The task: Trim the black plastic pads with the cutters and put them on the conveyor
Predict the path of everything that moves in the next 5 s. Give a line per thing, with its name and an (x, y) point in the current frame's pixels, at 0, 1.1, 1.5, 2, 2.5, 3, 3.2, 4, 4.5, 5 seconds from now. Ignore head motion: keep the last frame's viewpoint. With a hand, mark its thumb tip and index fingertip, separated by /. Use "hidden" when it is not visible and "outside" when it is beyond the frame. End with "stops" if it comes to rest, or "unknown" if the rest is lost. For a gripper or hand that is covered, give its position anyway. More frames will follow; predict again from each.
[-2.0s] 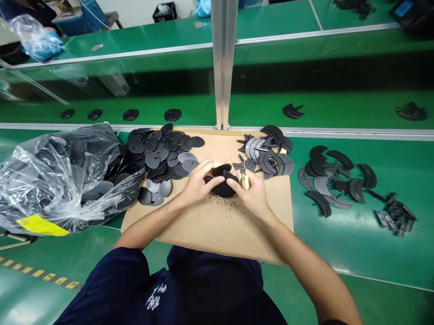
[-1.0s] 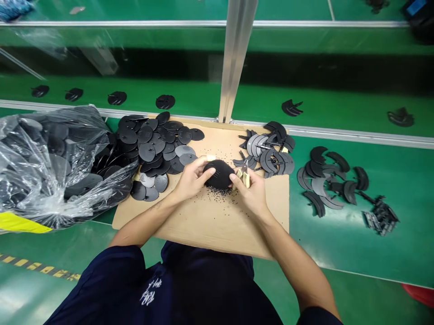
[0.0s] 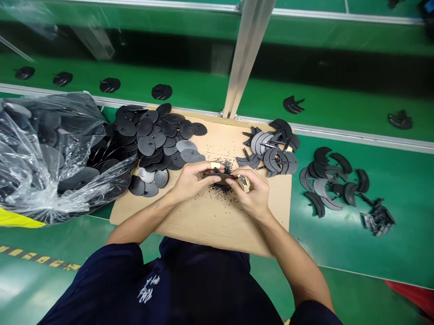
small cutters with cream handles: (244, 182) (242, 188) (251, 180) (236, 180) (237, 177) (242, 178) (232, 180) stops
left hand: (222, 174)/(223, 167) (225, 189)/(228, 174) (222, 180)/(224, 172) (223, 184)/(225, 176) (223, 182)/(225, 175) (219, 176)/(214, 167) (216, 175)/(218, 168) (223, 184)/(227, 175) stops
right hand: (227, 176)/(229, 175) (227, 182)/(227, 182) (239, 176)/(236, 174) (239, 177)/(235, 180) (246, 174)/(241, 179) (233, 177)/(235, 174) (234, 177)/(228, 179) (240, 175)/(231, 175) (241, 173)/(234, 179) (246, 173)/(238, 178)

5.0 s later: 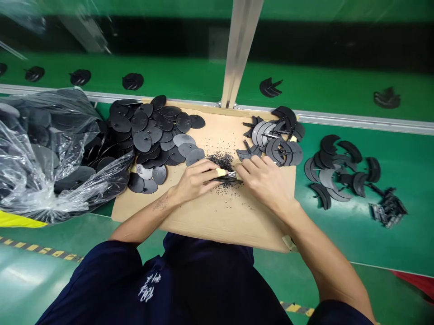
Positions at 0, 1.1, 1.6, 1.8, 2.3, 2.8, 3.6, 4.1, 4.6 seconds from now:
small cutters with cream handles: (234, 174) (243, 188) (242, 193) (247, 183) (233, 188) (235, 191) (267, 181) (269, 168) (258, 168)
black oval plastic pad: (221, 177) (224, 181) (227, 186) (222, 170) (180, 74) (174, 75) (156, 78) stops
black curved plastic pad: (271, 88) (271, 88) (271, 88) (271, 88) (271, 88) (271, 88) (299, 104) (251, 170) (242, 168)
black plastic disc: (195, 157) (195, 157) (195, 157) (195, 157) (195, 157) (195, 157) (195, 157) (187, 141) (218, 161)
left hand: (222, 177)/(226, 172) (220, 165)/(213, 167) (229, 177)/(226, 176) (219, 164)/(214, 166) (174, 70)/(179, 70) (225, 101)/(220, 104) (271, 99)/(275, 101) (200, 157)/(202, 157) (209, 158)/(220, 156)
right hand: (247, 166)/(239, 172) (244, 178)/(235, 180) (247, 180)/(236, 182) (251, 176)/(241, 179) (243, 178)/(231, 182) (245, 180)/(238, 187) (257, 173)/(254, 164) (247, 165)/(254, 170) (237, 164)/(243, 167)

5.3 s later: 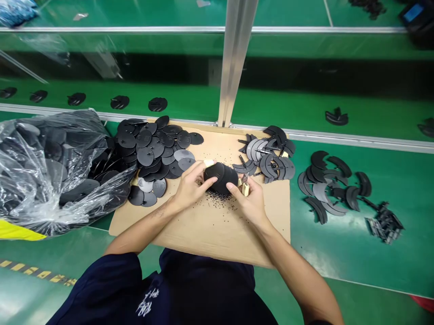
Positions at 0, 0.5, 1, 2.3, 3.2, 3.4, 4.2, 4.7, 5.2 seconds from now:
small cutters with cream handles: (245, 186) (243, 188) (241, 191) (239, 198) (239, 206) (234, 209) (238, 193) (234, 194) (243, 191)
black curved plastic pad: (224, 180) (220, 180) (218, 186) (214, 192) (212, 201) (208, 214) (214, 192) (215, 194) (216, 190)
left hand: (216, 176)/(216, 162) (218, 178)/(219, 163) (220, 189)/(226, 171) (221, 196)/(225, 182) (212, 197)/(218, 198) (216, 210)/(215, 206) (219, 194)/(224, 188) (221, 199)/(225, 191) (220, 195)/(222, 186)
right hand: (226, 180)/(230, 179) (224, 183)/(228, 182) (225, 186)/(225, 183) (223, 194)/(220, 192) (225, 200)/(221, 201) (220, 205)/(217, 206) (239, 190)/(234, 189) (242, 187)/(238, 193) (246, 188)/(242, 192)

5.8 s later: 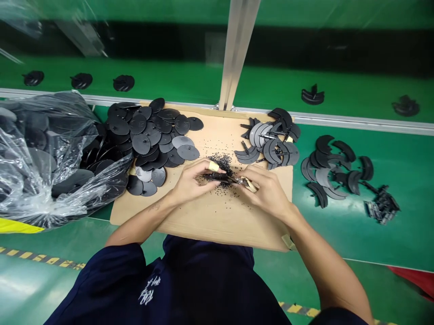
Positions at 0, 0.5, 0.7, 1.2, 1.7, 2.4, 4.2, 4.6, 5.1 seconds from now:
small cutters with cream handles: (245, 182) (254, 179) (239, 179) (235, 181) (241, 178) (238, 179) (229, 187) (230, 191) (239, 186)
black curved plastic pad: (216, 177) (219, 177) (224, 180) (224, 183) (225, 181) (228, 184) (190, 81) (170, 88) (170, 88)
left hand: (220, 178)/(221, 172) (215, 175)/(224, 171) (220, 180)/(226, 174) (218, 180)/(227, 176) (215, 177)/(226, 173) (219, 182)/(227, 177) (194, 89)/(179, 86) (271, 141)/(275, 143) (263, 131)/(271, 128)
right hand: (237, 181)/(233, 179) (248, 175)/(243, 177) (245, 172)/(238, 174) (237, 170)/(239, 179) (246, 170)/(240, 175) (247, 170)/(240, 175) (235, 189)/(227, 176) (236, 186)/(229, 184) (244, 184)/(234, 181)

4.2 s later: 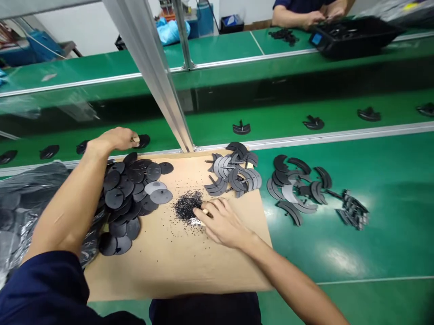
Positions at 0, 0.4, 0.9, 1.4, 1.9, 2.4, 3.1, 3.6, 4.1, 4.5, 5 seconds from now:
small cutters with cream handles: (198, 220) (200, 224) (204, 219) (223, 202) (221, 199) (219, 203) (219, 205) (216, 216) (214, 220) (213, 220) (216, 207)
black curved plastic pad: (141, 141) (120, 151) stops
black curved plastic pad: (222, 166) (221, 164) (220, 161) (207, 216) (207, 211) (202, 211) (201, 209) (195, 212) (191, 217) (190, 218) (184, 210)
black plastic disc: hidden hidden hidden (186, 217) (167, 196) (193, 211) hidden hidden hidden hidden hidden
left hand: (150, 143)/(141, 140) (227, 169)/(233, 170) (218, 162)/(226, 158) (195, 217)/(197, 211) (165, 192)/(172, 188) (195, 208)/(194, 199) (195, 205)/(195, 192) (197, 214)/(198, 199) (195, 218)/(197, 208) (195, 218)/(196, 210) (189, 212)/(190, 202)
right hand: (205, 221)/(195, 210) (204, 219)/(199, 217) (208, 215)/(199, 215) (206, 208)/(207, 199) (203, 206)/(210, 198) (200, 208)/(209, 202) (200, 206)/(209, 204) (200, 213)/(202, 211) (198, 217)/(198, 215) (197, 217)/(199, 215) (205, 207)/(201, 200)

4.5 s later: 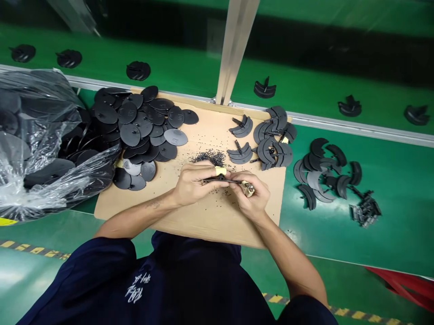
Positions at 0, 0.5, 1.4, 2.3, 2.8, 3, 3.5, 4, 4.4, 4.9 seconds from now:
small cutters with cream handles: (247, 188) (253, 176) (233, 178) (230, 187) (236, 177) (235, 177) (234, 179) (238, 171) (236, 174) (232, 183)
black curved plastic pad: (218, 180) (212, 170) (212, 177) (212, 171) (216, 177) (216, 177) (216, 178) (203, 138) (179, 74) hidden
left hand: (229, 181)/(233, 173) (222, 173)/(224, 164) (220, 181)/(223, 174) (211, 171)/(221, 165) (218, 176)/(225, 170) (217, 176)/(224, 170) (220, 180)/(223, 173) (189, 130)/(203, 129) (184, 76)/(184, 70) (255, 75)/(251, 72)
right hand: (229, 181)/(231, 180) (239, 173)/(237, 165) (244, 170)/(238, 176) (236, 176)/(229, 179) (241, 172)/(232, 171) (242, 172)/(233, 170) (240, 168)/(238, 177) (240, 168)/(238, 168) (240, 174)/(238, 170) (237, 181)/(234, 176)

